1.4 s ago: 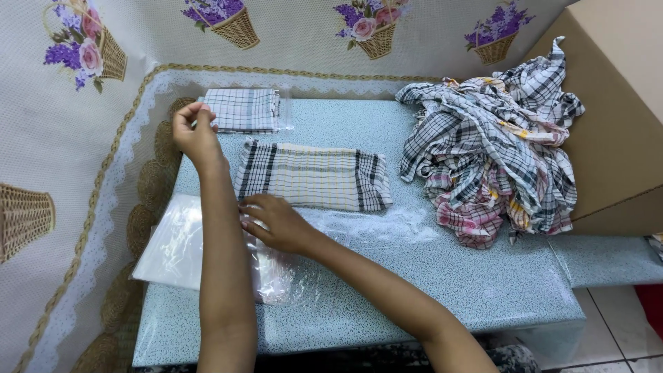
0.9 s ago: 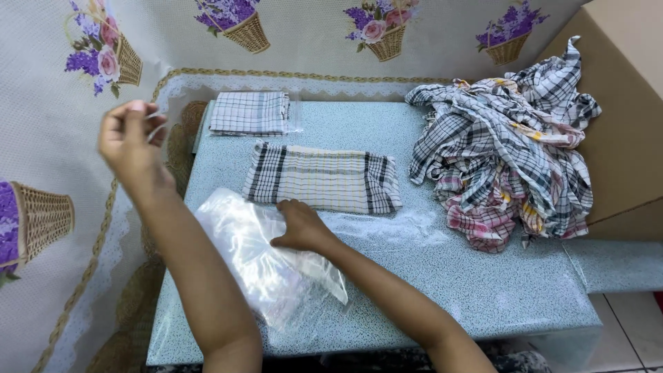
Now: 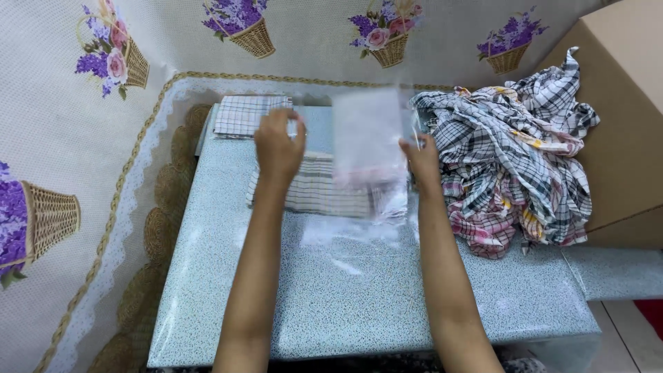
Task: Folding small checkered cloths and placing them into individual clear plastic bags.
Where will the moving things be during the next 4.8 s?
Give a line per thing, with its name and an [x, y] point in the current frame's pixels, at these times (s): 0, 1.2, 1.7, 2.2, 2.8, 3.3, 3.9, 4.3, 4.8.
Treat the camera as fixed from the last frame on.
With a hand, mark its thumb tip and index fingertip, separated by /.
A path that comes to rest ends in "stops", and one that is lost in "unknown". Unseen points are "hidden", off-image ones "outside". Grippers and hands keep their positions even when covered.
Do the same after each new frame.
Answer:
left hand: [296, 121]/[294, 118] [334, 171]/[332, 157] [326, 156]/[322, 164] [331, 169]/[328, 164] [330, 172]/[330, 155] [324, 166]/[328, 161] [349, 176]/[352, 163] [361, 184]/[362, 175] [365, 190]/[362, 171]
right hand: [398, 143]/[413, 137] [404, 159]/[413, 141] [398, 157]/[403, 146] [392, 156]/[392, 144] [396, 158]/[398, 144] [389, 158]/[390, 146] stops

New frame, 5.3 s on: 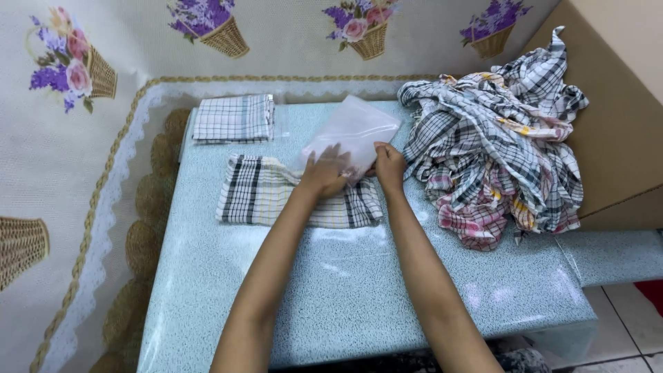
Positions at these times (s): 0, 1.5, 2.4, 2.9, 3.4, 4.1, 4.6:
left hand: [353, 176]/[350, 163] [359, 175]/[353, 169] [339, 170]/[339, 156] [358, 172]/[348, 162] [351, 168]/[347, 161] stops
right hand: [377, 150]/[371, 146] [376, 154]/[372, 147] [373, 167]/[362, 141] [365, 168]/[359, 144] stops

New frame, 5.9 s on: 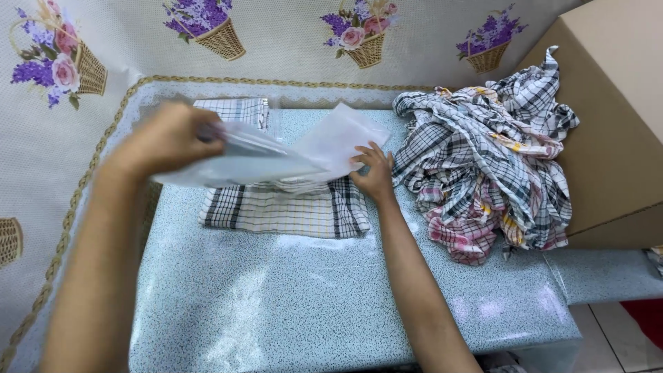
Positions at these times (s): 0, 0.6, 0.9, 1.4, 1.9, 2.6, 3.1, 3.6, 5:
pack of clear plastic bags in a wrapper: [342, 142] [342, 144] [348, 126] [351, 128] [349, 129] [331, 140] [319, 147] [312, 161] [332, 120]
thin stack of clear plastic bags: [247, 161] [306, 151] [307, 178] [308, 175] [315, 176] [339, 167] [360, 152] [360, 154] [381, 149]
left hand: [225, 151]/[224, 143] [284, 138]/[292, 124] [320, 222]/[311, 203] [264, 144]/[261, 158] [295, 154]/[294, 147] [296, 149]/[300, 147] [305, 152]/[300, 146] [315, 137]/[313, 136] [317, 124]/[314, 105]
right hand: [350, 172]/[350, 164] [433, 140]/[441, 140] [372, 140]/[368, 132] [344, 176]/[336, 160] [340, 173]/[354, 142] [369, 167]/[368, 147] [387, 161]/[391, 143] [389, 158]/[393, 142] [408, 149]/[411, 136]

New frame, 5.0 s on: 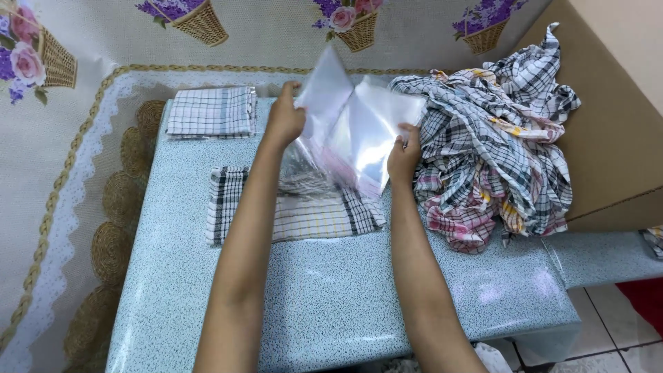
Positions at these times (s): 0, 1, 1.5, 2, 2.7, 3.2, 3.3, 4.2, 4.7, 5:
pack of clear plastic bags in a wrapper: [321, 109] [178, 167] [187, 169] [195, 160] [190, 158] [168, 260] [170, 262] [147, 307] [147, 309] [154, 320]
thin stack of clear plastic bags: [373, 137] [337, 119] stops
left hand: [305, 113]/[301, 93] [138, 181]/[126, 160] [145, 180]/[134, 160] [157, 175]/[146, 153] [149, 173]/[141, 151] [153, 259]/[127, 249] [174, 227]/[155, 207] [187, 245]/[184, 218] [195, 248]/[189, 219] [193, 252]/[179, 237]
right hand: [401, 136]/[403, 122] [348, 134]/[358, 123] [344, 145]/[353, 123] [363, 159]/[367, 143] [363, 152]/[371, 147] [364, 157]/[369, 150] stops

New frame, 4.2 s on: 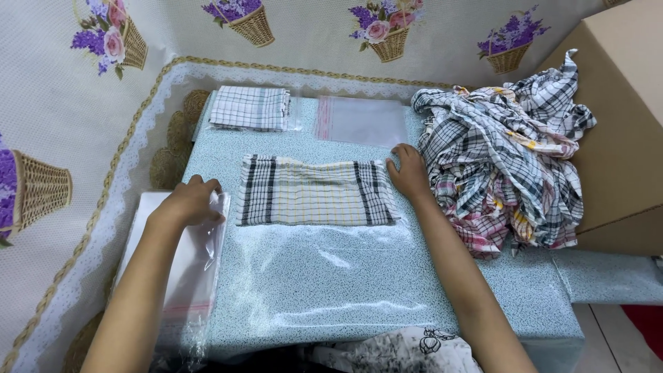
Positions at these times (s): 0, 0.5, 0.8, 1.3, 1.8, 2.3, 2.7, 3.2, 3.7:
pack of clear plastic bags in a wrapper: [178, 264] [177, 267] [183, 275] [308, 200] [461, 272] [422, 207] [419, 203] [489, 280] [495, 258]
pile of crumpled checkered cloths: [501, 159] [501, 159] [501, 159] [501, 159] [501, 159] [501, 159] [501, 159] [504, 150] [497, 131]
left hand: [218, 217]/[217, 193] [224, 221]/[221, 195] [223, 223]/[211, 209] [321, 149]/[305, 134] [417, 227]/[420, 219] [392, 138]/[361, 129] [404, 190]/[407, 163] [475, 301]/[497, 279] [497, 304]/[501, 264]
right hand: [389, 159]/[391, 153] [388, 159]/[391, 153] [389, 157]/[389, 152] [322, 203]/[322, 180] [460, 237]/[452, 229] [450, 171]/[451, 164] [483, 164]/[486, 148] [472, 212]/[463, 152] [474, 181]/[470, 128]

